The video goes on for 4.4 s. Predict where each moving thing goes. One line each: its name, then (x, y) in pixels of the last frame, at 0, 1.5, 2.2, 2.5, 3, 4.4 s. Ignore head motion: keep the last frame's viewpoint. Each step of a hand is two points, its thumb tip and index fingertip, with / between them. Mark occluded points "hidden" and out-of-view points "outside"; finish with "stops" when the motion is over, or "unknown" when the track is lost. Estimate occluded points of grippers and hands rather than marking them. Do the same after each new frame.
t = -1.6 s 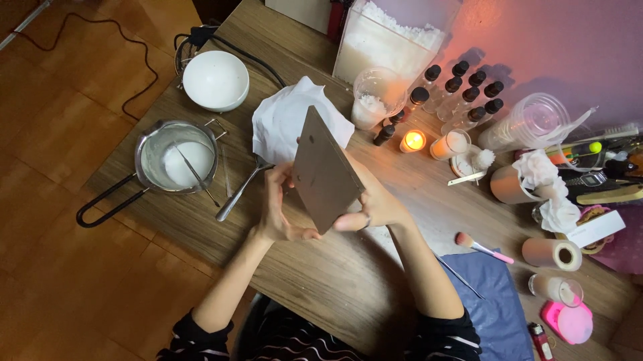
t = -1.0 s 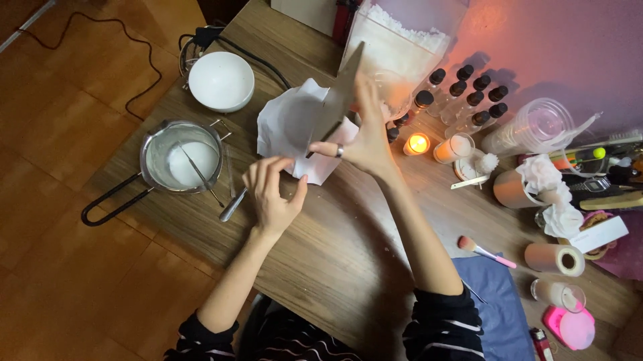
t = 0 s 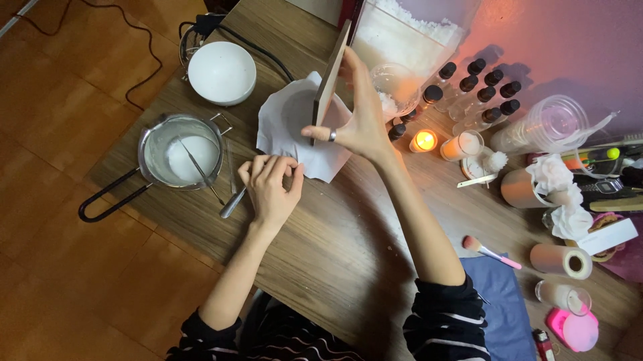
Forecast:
rectangular wooden board: (331, 77) (331, 80) (340, 66) (346, 56) (353, 51) (345, 54)
right hand: (301, 132)/(341, 46) (300, 133)/(341, 48) (307, 111)/(350, 30) (312, 103)/(359, 24) (323, 90)/(370, 14) (311, 98)/(361, 19)

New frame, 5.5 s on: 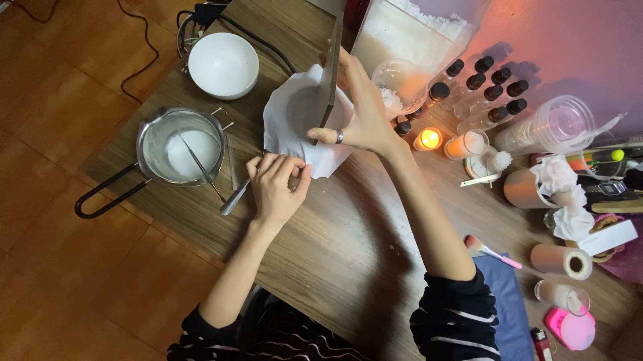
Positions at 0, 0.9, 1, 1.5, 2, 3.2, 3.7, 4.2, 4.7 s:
rectangular wooden board: (330, 76) (330, 79) (326, 78) (330, 79) (332, 53) (343, 64) (323, 82) (319, 99) (320, 97)
right hand: (305, 132)/(330, 44) (306, 132)/(329, 44) (304, 133)/(331, 44) (307, 133)/(330, 46) (306, 107)/(338, 22) (307, 122)/(363, 35) (345, 84)/(348, 71) (342, 111)/(337, 87) (341, 96)/(332, 85)

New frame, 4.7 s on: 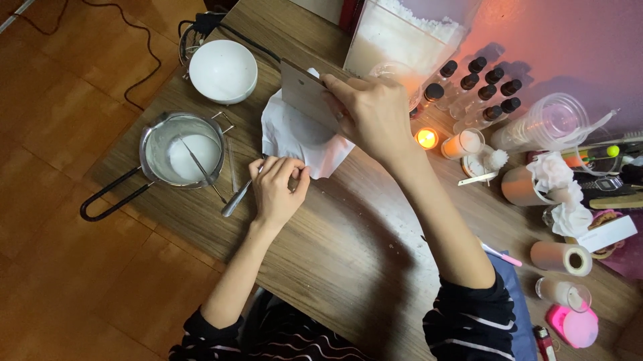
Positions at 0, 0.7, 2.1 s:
rectangular wooden board: (315, 99) (349, 119) (317, 192)
left hand: (306, 169)/(303, 172) (307, 168)/(304, 171) (290, 213)/(288, 184)
right hand: (336, 99)/(327, 88) (364, 118)/(358, 107) (375, 172)/(375, 175)

